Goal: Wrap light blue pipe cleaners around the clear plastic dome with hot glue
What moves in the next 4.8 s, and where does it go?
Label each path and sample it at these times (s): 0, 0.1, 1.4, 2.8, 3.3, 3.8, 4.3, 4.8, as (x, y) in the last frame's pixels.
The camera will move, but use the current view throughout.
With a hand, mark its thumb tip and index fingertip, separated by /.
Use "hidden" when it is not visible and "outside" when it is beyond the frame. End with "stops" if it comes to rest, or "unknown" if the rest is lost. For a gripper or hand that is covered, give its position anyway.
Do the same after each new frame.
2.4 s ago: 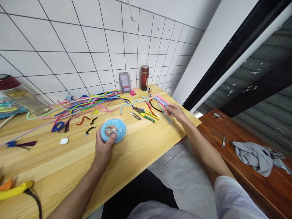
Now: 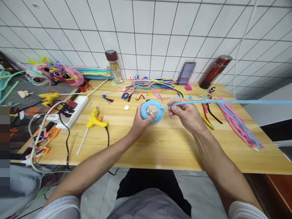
long light blue pipe cleaner: (228, 102) (202, 107) (205, 98) (183, 92) (180, 92) (178, 91) stops
right hand: (170, 105)/(169, 105) (167, 107)/(167, 107) (163, 112)/(165, 111) (160, 115)/(162, 108) (159, 115)/(161, 108) stops

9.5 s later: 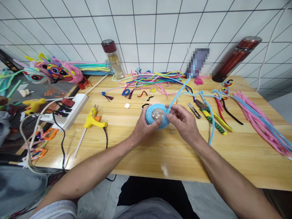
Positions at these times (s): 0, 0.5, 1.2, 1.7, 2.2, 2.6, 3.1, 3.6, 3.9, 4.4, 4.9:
long light blue pipe cleaner: (184, 85) (181, 84) (182, 84) (173, 85) (177, 87) (180, 86) (178, 87) (177, 87) (175, 89) stops

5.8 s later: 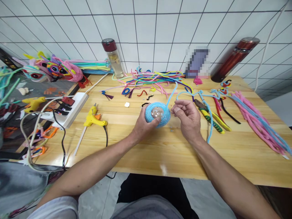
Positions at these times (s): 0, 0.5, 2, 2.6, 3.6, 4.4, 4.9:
right hand: (173, 107)/(175, 103) (180, 103)/(180, 103) (161, 115)/(166, 106) (161, 115)/(166, 106) (163, 113)/(166, 106) (162, 113)/(165, 106) (160, 115)/(165, 106)

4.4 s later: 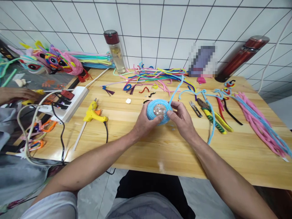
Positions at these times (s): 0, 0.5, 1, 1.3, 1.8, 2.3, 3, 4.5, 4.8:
long light blue pipe cleaner: (180, 85) (179, 84) (180, 83) (180, 84) (182, 84) (184, 95) (188, 92) (193, 92) (193, 90)
left hand: (163, 115)/(154, 102) (164, 115)/(154, 102) (163, 115)/(153, 102) (163, 115)/(153, 102) (162, 115)/(152, 104) (163, 115)/(152, 100) (164, 117)/(152, 101) (160, 114)/(156, 99) (158, 111)/(155, 99)

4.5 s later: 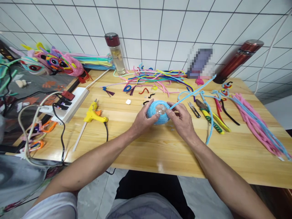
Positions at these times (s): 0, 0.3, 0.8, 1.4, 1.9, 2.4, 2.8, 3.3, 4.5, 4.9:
long light blue pipe cleaner: (192, 93) (191, 92) (190, 92) (187, 90) (188, 89) (186, 88) (186, 88) (188, 88) (187, 87) (185, 87)

